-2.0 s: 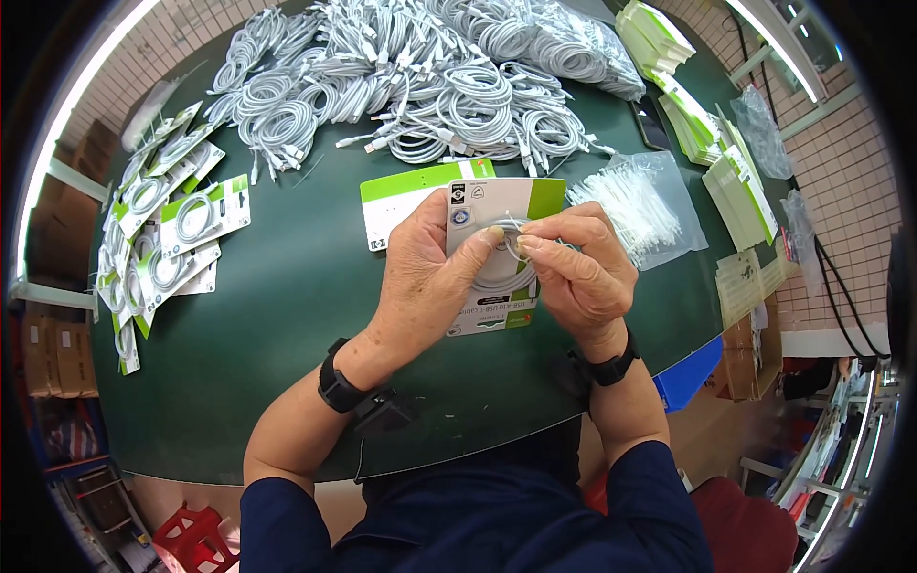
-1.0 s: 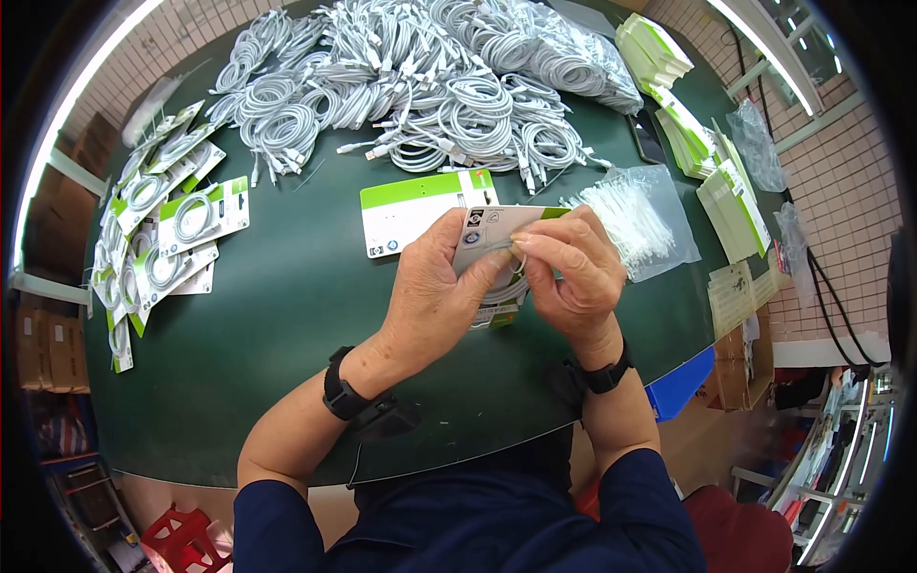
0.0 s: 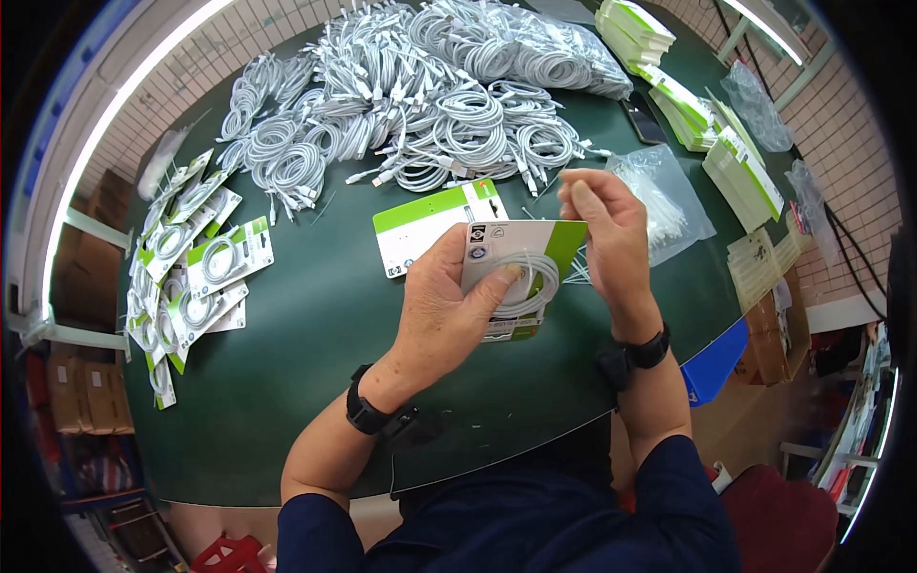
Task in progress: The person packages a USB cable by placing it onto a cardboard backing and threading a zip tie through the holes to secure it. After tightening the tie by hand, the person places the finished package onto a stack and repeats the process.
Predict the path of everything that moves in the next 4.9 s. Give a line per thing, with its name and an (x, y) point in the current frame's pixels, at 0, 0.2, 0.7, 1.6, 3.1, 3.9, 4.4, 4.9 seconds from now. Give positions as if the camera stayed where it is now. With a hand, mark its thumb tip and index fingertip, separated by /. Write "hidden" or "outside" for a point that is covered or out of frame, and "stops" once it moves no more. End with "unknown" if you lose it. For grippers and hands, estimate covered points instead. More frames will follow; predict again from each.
green and white card with coiled cable: (519, 278) (522, 287) (525, 294) (503, 300) (481, 253) (183, 214) (167, 256) (167, 256)
left hand: (514, 271)/(503, 249) (521, 285)/(509, 262) (518, 291)/(508, 265) (516, 282)/(498, 257) (473, 246)/(435, 176) (191, 259)/(197, 244) (322, 216)/(311, 199) (343, 171)/(317, 161)
right hand: (568, 191)/(564, 184) (533, 223)/(519, 230) (533, 261)/(529, 258) (524, 212)/(531, 215) (501, 234)/(504, 226) (510, 234)/(506, 229) (494, 242)/(493, 242) (497, 248)/(503, 251)

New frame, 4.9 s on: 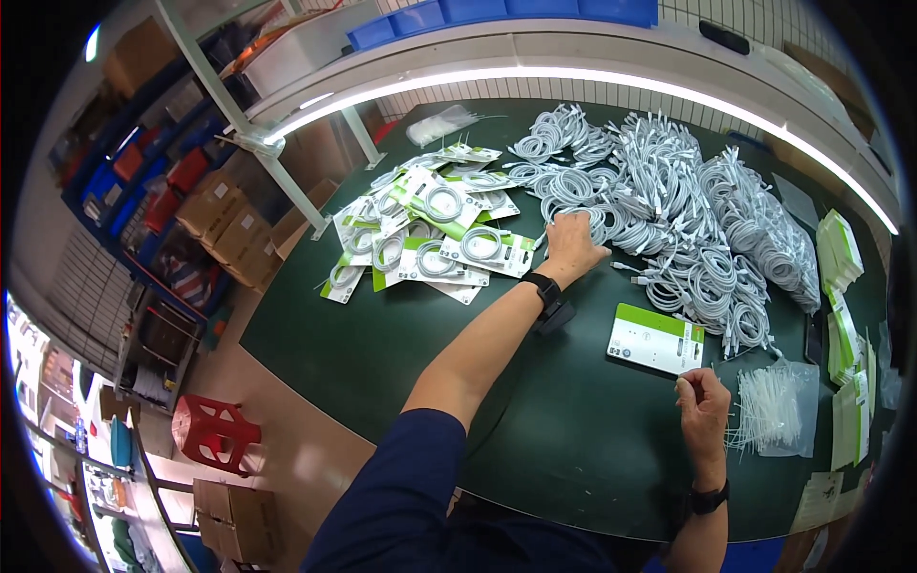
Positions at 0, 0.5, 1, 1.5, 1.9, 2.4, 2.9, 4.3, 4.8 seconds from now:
coiled white USB cable: (576, 221) (638, 251) (666, 341) (697, 350) (689, 346) (640, 365) (633, 389) (648, 377) (670, 362)
left hand: (600, 248)/(586, 226) (625, 228)/(637, 247) (663, 323)/(667, 336) (669, 334)/(677, 326) (664, 344)/(687, 347) (614, 316)/(641, 324) (644, 384)/(649, 358) (641, 361)/(652, 308) (665, 412)/(699, 375)
right hand: (680, 380)/(681, 384) (670, 386)/(667, 385) (680, 384)/(669, 367) (724, 369)/(707, 348) (706, 366)/(688, 343) (675, 369)/(653, 348) (657, 386)/(636, 400) (660, 380)/(642, 409) (687, 369)/(668, 369)

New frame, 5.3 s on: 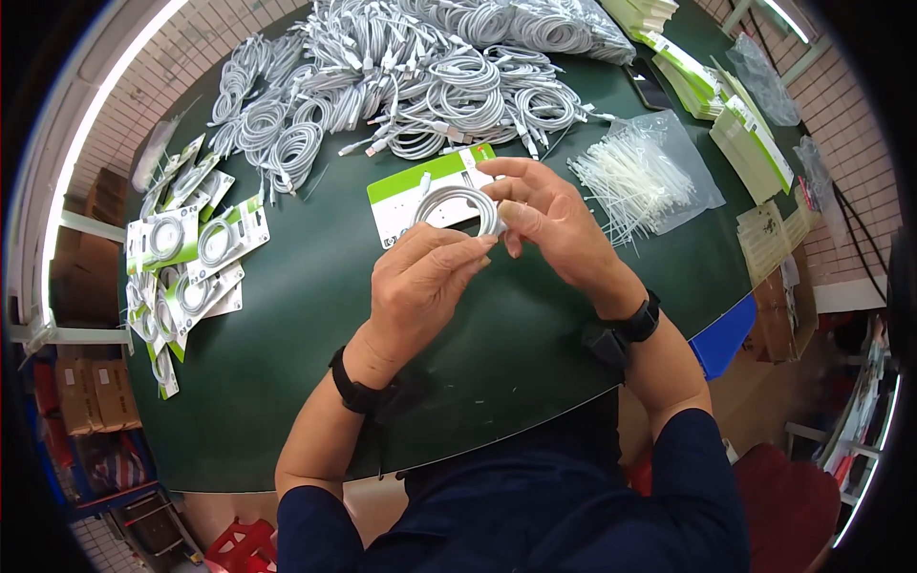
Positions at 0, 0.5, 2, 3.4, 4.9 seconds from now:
coiled white USB cable: (456, 218) (471, 239) (487, 179) (456, 206) (446, 235)
green and white backing card: (430, 195) (430, 195) (430, 195) (430, 195) (435, 246)
left hand: (478, 258)/(486, 239) (490, 287)/(499, 276) (435, 227)/(432, 193) (440, 270)/(449, 248) (444, 266)/(455, 242)
right hand: (496, 210)/(480, 168) (490, 279)/(475, 254) (502, 228)/(504, 205) (476, 248)/(476, 225) (467, 281)/(460, 259)

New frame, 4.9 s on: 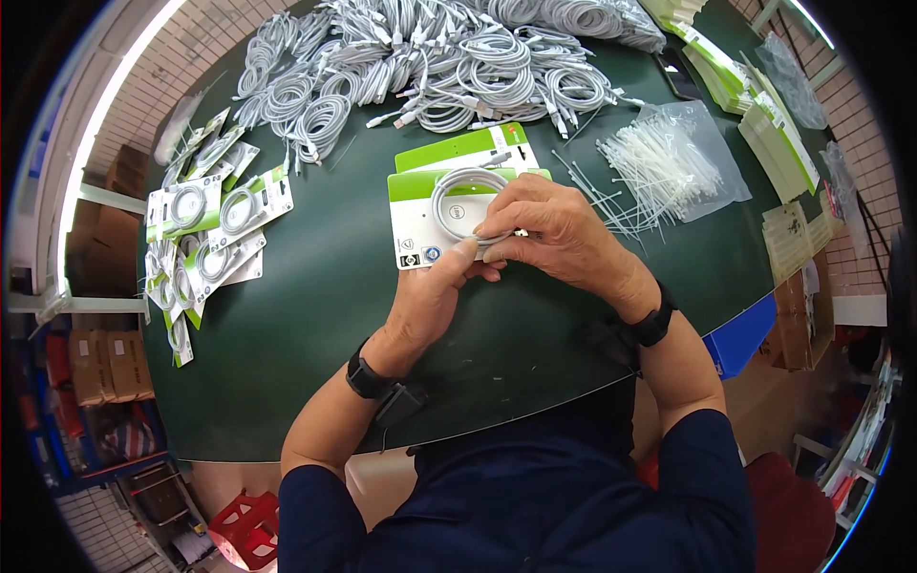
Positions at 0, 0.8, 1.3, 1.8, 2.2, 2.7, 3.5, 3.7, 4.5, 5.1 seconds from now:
coiled white USB cable: (473, 206) (463, 220) (477, 230) (481, 230) (482, 224) (487, 230) (423, 207) (406, 198) (436, 227) (574, 319)
green and white backing card: (461, 218) (461, 231) (475, 245) (482, 246) (487, 241) (494, 245) (438, 214) (423, 205) (435, 223) (526, 329)
white zip tie: hidden hidden hidden hidden hidden hidden hidden hidden (578, 137) (557, 185)
left hand: (470, 237)/(481, 215) (452, 216)/(454, 200) (464, 220)/(469, 213) (466, 222)/(472, 215) (464, 218)/(476, 217) (471, 220)/(484, 222) (413, 205)/(409, 190) (395, 198)/(390, 184) (417, 222)/(405, 204) (510, 334)/(524, 299)
right hand: (492, 254)/(485, 231) (481, 276)/(470, 243) (492, 270)/(485, 250) (499, 271)/(495, 252) (505, 264)/(495, 243) (510, 266)/(501, 251) (557, 185)/(557, 162) (584, 205)/(585, 190) (585, 156)/(587, 150) (555, 165)/(541, 154)

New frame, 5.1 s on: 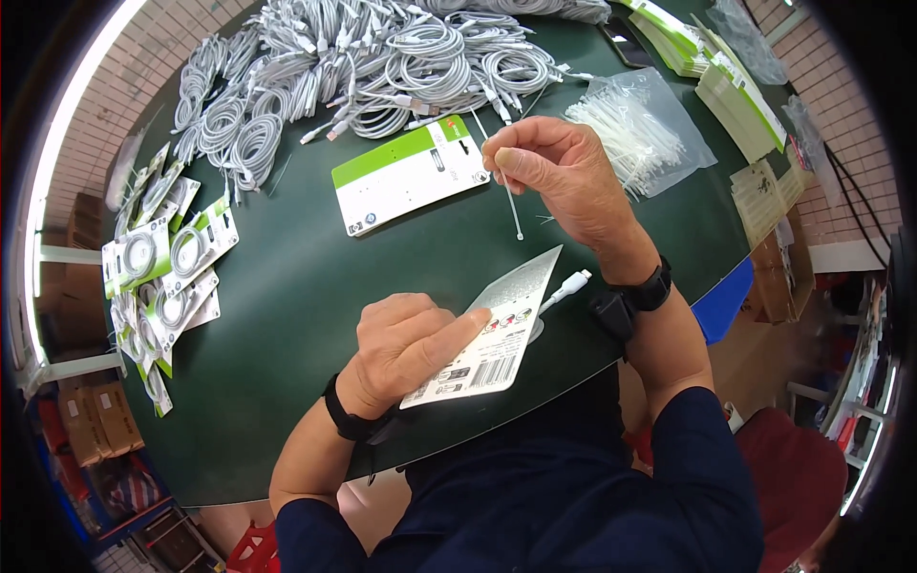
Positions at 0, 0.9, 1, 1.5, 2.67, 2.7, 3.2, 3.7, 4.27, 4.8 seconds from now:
coiled white USB cable: (539, 321) (587, 327) (593, 333) (580, 312) (566, 310) (565, 308) (567, 310) (583, 328) (587, 327) (582, 317)
green and white backing card: (490, 338) (507, 359) (505, 370) (487, 356) (486, 345) (487, 345) (486, 348) (503, 367) (505, 369) (498, 361)
white zip tie: (503, 179) (452, 221) (453, 222) (446, 212) (455, 199) (457, 198) (464, 252) (523, 262) (499, 306) (481, 300)
left hand: (474, 345)/(482, 309) (483, 363)/(500, 331) (478, 368)/(499, 338) (467, 363)/(481, 329) (463, 349)/(483, 322) (462, 349)/(483, 322) (462, 354)/(484, 326) (476, 364)/(497, 339) (479, 372)/(502, 345) (476, 358)/(490, 327)
right hand: (498, 158)/(482, 148) (483, 206)/(473, 190) (480, 210)/(466, 191) (472, 206)/(463, 194) (481, 240)/(460, 223) (482, 241)/(463, 226) (482, 260)/(475, 253) (501, 281)/(503, 269) (498, 312)/(490, 302) (490, 300)/(466, 270)

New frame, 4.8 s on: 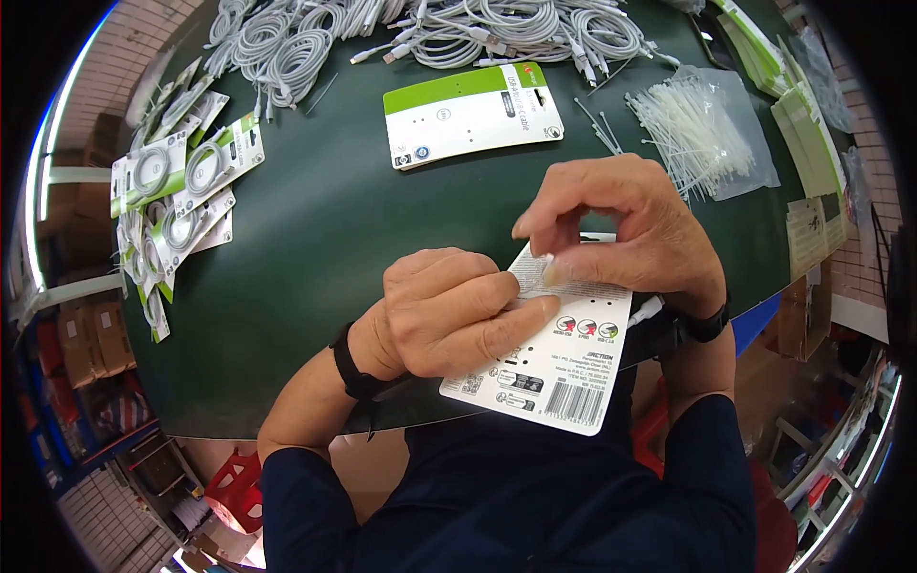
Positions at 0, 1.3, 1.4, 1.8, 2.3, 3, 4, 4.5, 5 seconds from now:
coiled white USB cable: (643, 311) (511, 88) (514, 86) (508, 89) (509, 93) (553, 126) (549, 110) stops
green and white backing card: (545, 338) (512, 81) (514, 81) (513, 84) (513, 90) (543, 109) (536, 94) stops
white zip tie: (545, 268) (512, 196) (515, 198) (516, 213) (511, 213) (572, 128) (548, 185) stops
left hand: (518, 328)/(547, 300) (491, 84)/(473, 73) (493, 84)/(474, 72) (494, 87)/(476, 78) (491, 89)/(472, 77) (537, 128)/(525, 114) (533, 111)/(523, 97) stops
right hand: (553, 270)/(535, 231) (524, 214)/(513, 210) (525, 220)/(515, 216) (521, 243)/(519, 237) (509, 237)/(511, 229) (566, 141)/(579, 129) (563, 170)/(564, 167) (561, 176)/(570, 174) (563, 172)/(573, 170)

